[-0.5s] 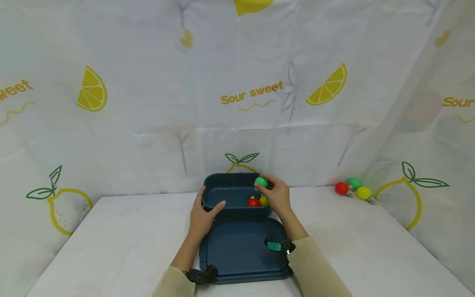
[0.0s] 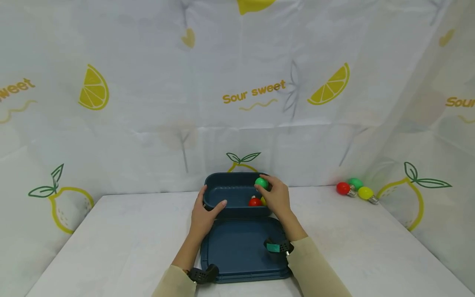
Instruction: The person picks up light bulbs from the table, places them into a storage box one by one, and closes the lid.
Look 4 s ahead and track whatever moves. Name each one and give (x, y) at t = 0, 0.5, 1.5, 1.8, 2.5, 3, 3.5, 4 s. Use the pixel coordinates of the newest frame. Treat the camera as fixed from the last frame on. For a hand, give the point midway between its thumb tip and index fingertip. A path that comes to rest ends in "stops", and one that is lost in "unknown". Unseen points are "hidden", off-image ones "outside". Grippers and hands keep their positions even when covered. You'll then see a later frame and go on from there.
right hand: (263, 182) (261, 183) (258, 187) stops

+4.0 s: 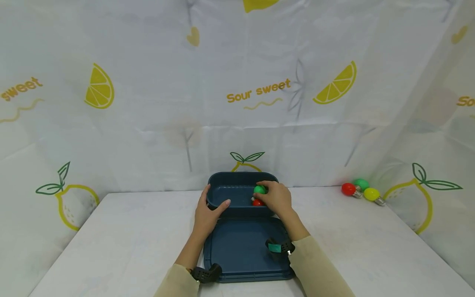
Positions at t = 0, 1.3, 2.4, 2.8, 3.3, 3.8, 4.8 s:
green light bulb: (260, 191) (246, 194) stops
red light bulb: (349, 190) (349, 190) (349, 190) (349, 188) (346, 194) (342, 197) (308, 198)
right hand: (261, 190) (296, 178) (350, 184) (352, 187) (350, 191) (346, 195) (311, 197)

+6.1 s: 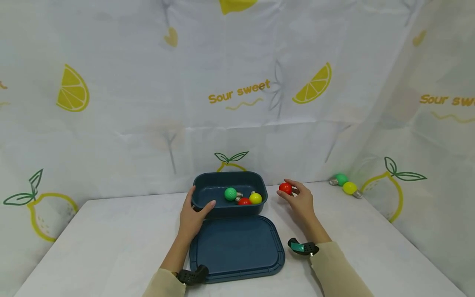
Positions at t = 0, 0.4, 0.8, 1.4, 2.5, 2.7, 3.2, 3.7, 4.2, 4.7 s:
red light bulb: (286, 189) (283, 183) (271, 178) (253, 170) (251, 183) (250, 185) (249, 189) (249, 190) (250, 189) (248, 185)
right hand: (288, 186) (284, 181) (273, 176) (256, 168) (254, 182) (253, 184) (252, 188) (251, 189) (255, 184) (287, 175)

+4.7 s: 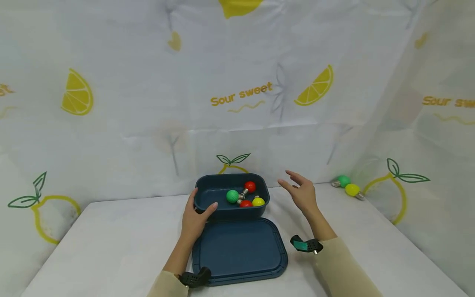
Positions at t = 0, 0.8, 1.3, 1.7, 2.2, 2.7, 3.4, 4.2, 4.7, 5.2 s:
yellow light bulb: (353, 190) (353, 190) (350, 187) (346, 191) (337, 196) (321, 202) (300, 207) (284, 207) (286, 203) (281, 184)
right hand: (289, 177) (345, 181) (352, 185) (349, 190) (340, 194) (324, 200) (301, 205) (285, 206) (289, 200) (286, 180)

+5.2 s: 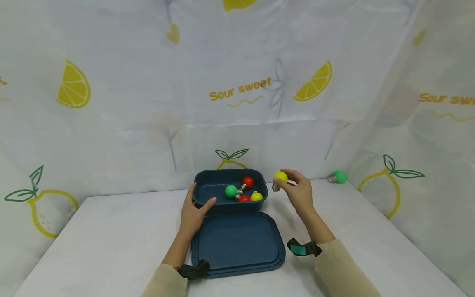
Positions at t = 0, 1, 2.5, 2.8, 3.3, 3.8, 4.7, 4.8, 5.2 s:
yellow light bulb: (280, 179) (258, 169) (253, 184) stops
right hand: (284, 175) (263, 166) (257, 182) (256, 183) (256, 183) (258, 181) (316, 172) (323, 172) (335, 174)

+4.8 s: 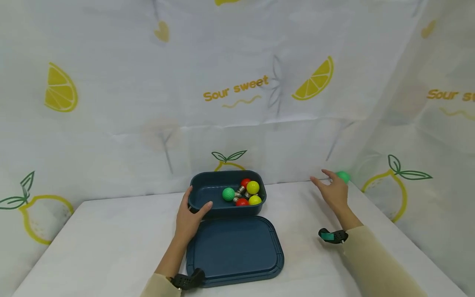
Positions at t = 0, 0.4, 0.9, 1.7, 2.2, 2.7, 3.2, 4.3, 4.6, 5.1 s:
green light bulb: (343, 177) (340, 178) (342, 179) (337, 186) (328, 193) (316, 199) (298, 201) (287, 201) (287, 197) (279, 182)
right hand: (324, 174) (337, 175) (341, 179) (337, 186) (329, 192) (317, 198) (300, 200) (289, 199) (291, 194) (284, 180)

